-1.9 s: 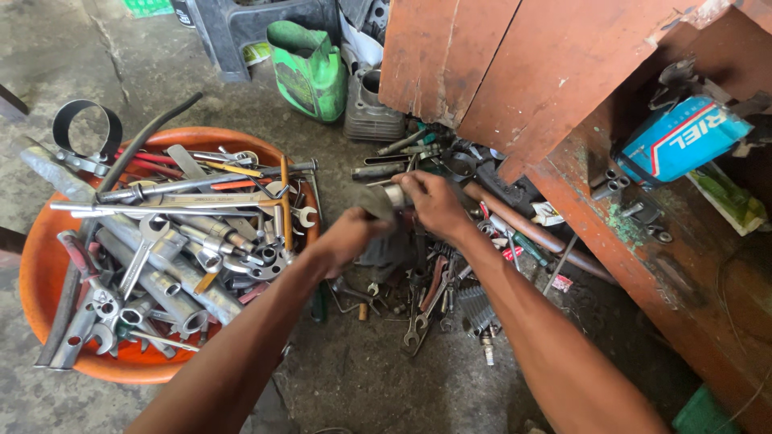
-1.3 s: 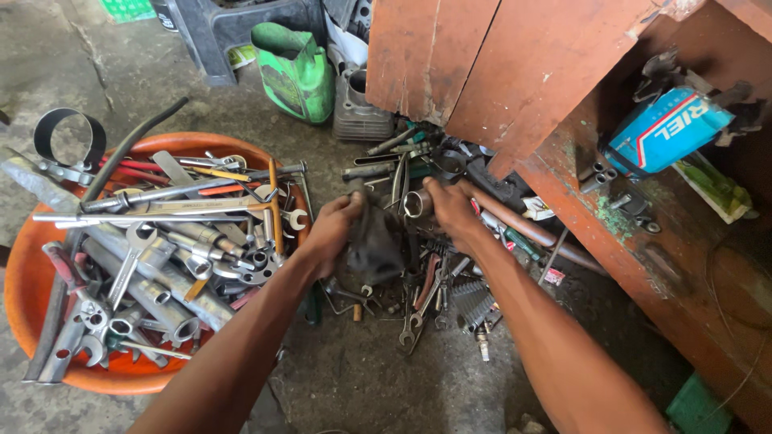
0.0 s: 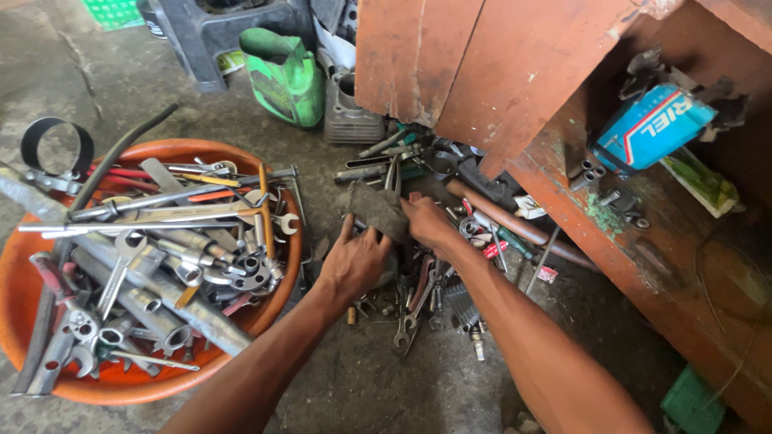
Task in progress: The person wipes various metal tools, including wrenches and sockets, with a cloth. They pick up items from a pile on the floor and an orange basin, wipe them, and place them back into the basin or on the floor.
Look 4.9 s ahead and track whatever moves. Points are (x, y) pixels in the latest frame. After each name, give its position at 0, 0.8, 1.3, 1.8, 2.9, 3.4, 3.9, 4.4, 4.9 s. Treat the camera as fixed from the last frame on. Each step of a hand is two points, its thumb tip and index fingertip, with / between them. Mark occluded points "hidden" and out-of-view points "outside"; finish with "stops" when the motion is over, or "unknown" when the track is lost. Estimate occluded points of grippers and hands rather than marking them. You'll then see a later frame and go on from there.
dark grey rag: (376, 215) (388, 244) (395, 256) (370, 250) (377, 251) (376, 259) (383, 256) (415, 241) (504, 251)
large steel socket: hidden (365, 206) (370, 248) (347, 211) (351, 217) (307, 209) (262, 201) (215, 193) (215, 193)
left hand: (376, 254)/(385, 232) (351, 189)/(372, 205) (381, 233)/(390, 232) (333, 197)/(355, 213) (349, 201)/(360, 219) (348, 213)/(344, 217) (227, 193)/(224, 170) (365, 197)/(363, 179) (356, 234)/(356, 224)
right hand: (399, 200)/(406, 223) (390, 180)/(379, 189) (382, 205)/(379, 209) (357, 215)/(360, 207) (358, 200)/(363, 200) (381, 219)/(388, 224) (392, 215)/(399, 220) (452, 193)/(449, 188) (511, 219)/(510, 214)

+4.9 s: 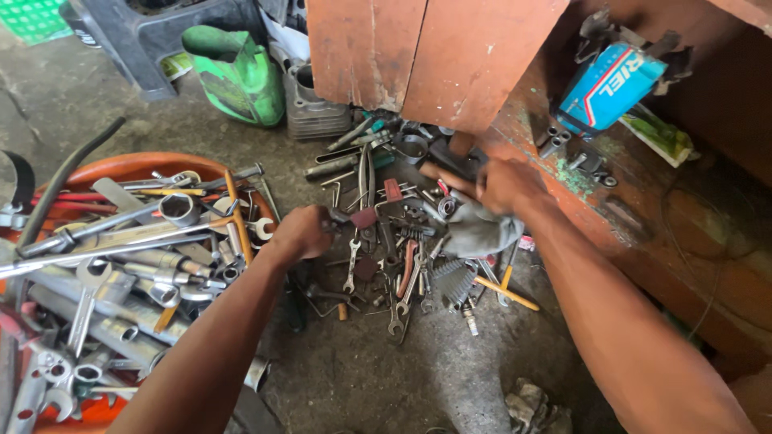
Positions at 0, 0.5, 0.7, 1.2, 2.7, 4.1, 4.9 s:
dark grey rag: (480, 229) (468, 246) (462, 248) (466, 239) (384, 233) (358, 205) (364, 206)
short black-handled screwdriver: hidden hidden hidden hidden (324, 181) hidden (336, 205)
left hand: (331, 234)/(330, 224) (340, 233)/(340, 225) (337, 227)/(340, 221) (364, 217)/(353, 216) (310, 167)/(323, 173) (366, 202)/(367, 227) (342, 213)/(342, 236)
right hand: (483, 197)/(481, 192) (445, 226)/(446, 197) (433, 227)/(435, 200) (408, 214)/(420, 204) (386, 202)/(375, 181) (362, 175)/(352, 157) (384, 159)/(389, 139)

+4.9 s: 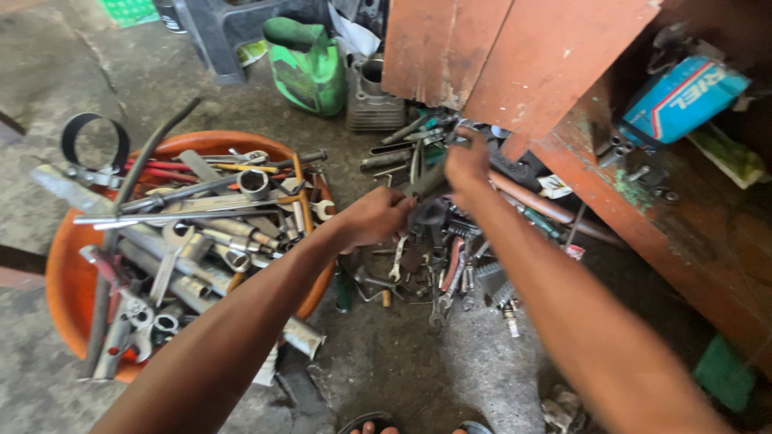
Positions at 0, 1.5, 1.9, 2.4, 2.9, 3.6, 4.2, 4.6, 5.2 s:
dark grey rag: (429, 195) (434, 233) (434, 233) (470, 206) (467, 202) (750, 316) stops
white cloth: hidden (255, 300) (343, 162) (410, 173) (408, 173) (493, 182) (454, 195) (445, 197) (420, 202)
short black-handled screwdriver: (408, 190) (306, 196) stops
left hand: (413, 199)/(408, 221) (242, 241)/(248, 217) (336, 158)/(329, 139) (395, 117)/(412, 145) (416, 162)/(417, 162) (509, 145)/(506, 141) (459, 175)/(461, 163) (439, 195)/(442, 180) (429, 166)/(447, 175)
right hand: (448, 154)/(453, 135) (397, 221)/(402, 198) (374, 201)/(362, 176) (493, 205)/(500, 187) (487, 202)/(482, 194) (555, 204)/(553, 173) (496, 152)/(488, 155) (483, 176)/(483, 175) (476, 159)/(466, 166)

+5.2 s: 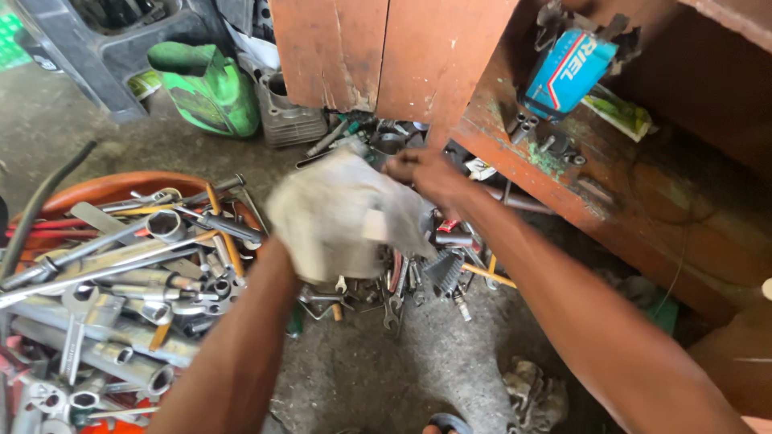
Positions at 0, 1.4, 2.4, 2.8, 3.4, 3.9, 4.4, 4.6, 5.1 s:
white cloth: (344, 217) (314, 215) (332, 188) (286, 201) (330, 201) (301, 208) (293, 230) (299, 231) (330, 225)
flat metal strip: hidden hidden (367, 195) (363, 195) (383, 180) (359, 220) hidden hidden hidden
left hand: (342, 180)/(365, 184) (325, 185)/(346, 185) (346, 172)/(358, 173) (333, 169)/(343, 173) (344, 175)/(349, 181) (286, 175)/(302, 196) (288, 202)/(299, 212) (296, 204)/(308, 218) (332, 197)/(350, 209)
right hand: (390, 164)/(384, 173) (443, 199)/(451, 206) (362, 209)/(378, 228) (389, 196)/(392, 216) (362, 223)/(370, 186) (369, 235)/(387, 225) (366, 289)/(360, 271) (370, 258)/(368, 244) (346, 162)/(344, 158)

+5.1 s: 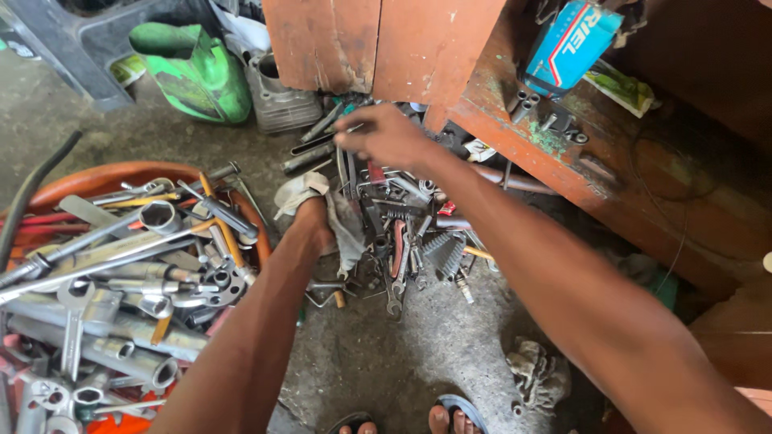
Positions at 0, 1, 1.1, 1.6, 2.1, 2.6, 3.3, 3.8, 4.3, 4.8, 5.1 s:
white cloth: (323, 207) (363, 212) (364, 213) (369, 220) (376, 206) (351, 201) (350, 206) (341, 196) (338, 191) (334, 199) (342, 210)
long dark-handled screwdriver: hidden hidden hidden (408, 177) hidden hidden (356, 187) (347, 196) (338, 198) (342, 202) (345, 204)
left hand: (324, 178)/(343, 189) (376, 203)/(384, 202) (380, 202)/(391, 187) (380, 196)/(392, 205) (375, 178)/(394, 185) (356, 181)/(372, 191) (339, 178)/(358, 181) (318, 161)/(337, 166) (303, 167)/(318, 166) (345, 192)/(352, 193) (328, 199)/(339, 189)
right hand: (340, 139)/(337, 135) (394, 149)/(392, 161) (382, 160)/(385, 171) (431, 137)/(425, 138) (382, 161)/(386, 166) (371, 185)/(373, 195) (376, 209)/(377, 201) (350, 215)/(360, 234) (337, 212)/(338, 208) (364, 187)/(379, 221) (365, 205)/(380, 180)

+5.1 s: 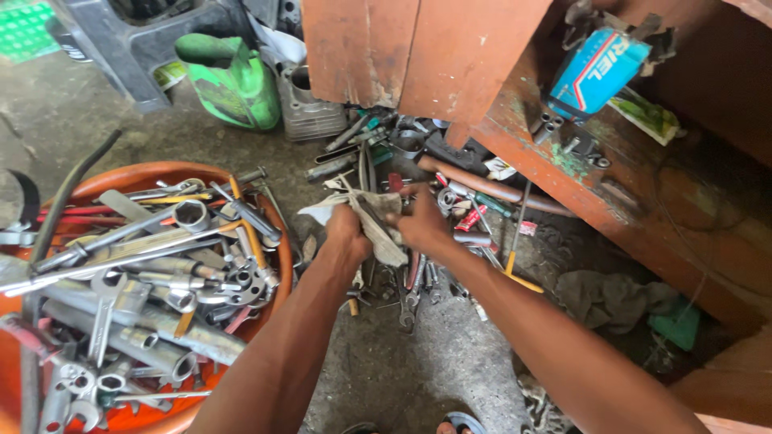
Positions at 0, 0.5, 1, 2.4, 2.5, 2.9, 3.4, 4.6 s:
white cloth: (365, 217) (362, 203) (364, 233) (310, 202) (313, 199) (307, 203) (318, 212) (386, 210)
long dark-handled screwdriver: (368, 211) (376, 184) hidden (163, 253) stops
small hex key: hidden hidden hidden hidden hidden (364, 197) (366, 198) (406, 187)
left hand: (353, 205)/(364, 196) (377, 199)/(385, 191) (364, 220)/(375, 206) (296, 169)/(311, 174) (298, 170)/(313, 172) (301, 182)/(315, 175) (315, 188)/(327, 184) (376, 185)/(396, 179)
right hand: (390, 214)/(406, 190) (378, 220)/(390, 195) (334, 184)/(335, 173) (385, 215)/(388, 201) (379, 206)/(385, 192) (366, 197)/(377, 193) (370, 191)/(382, 197) (418, 194)/(425, 192)

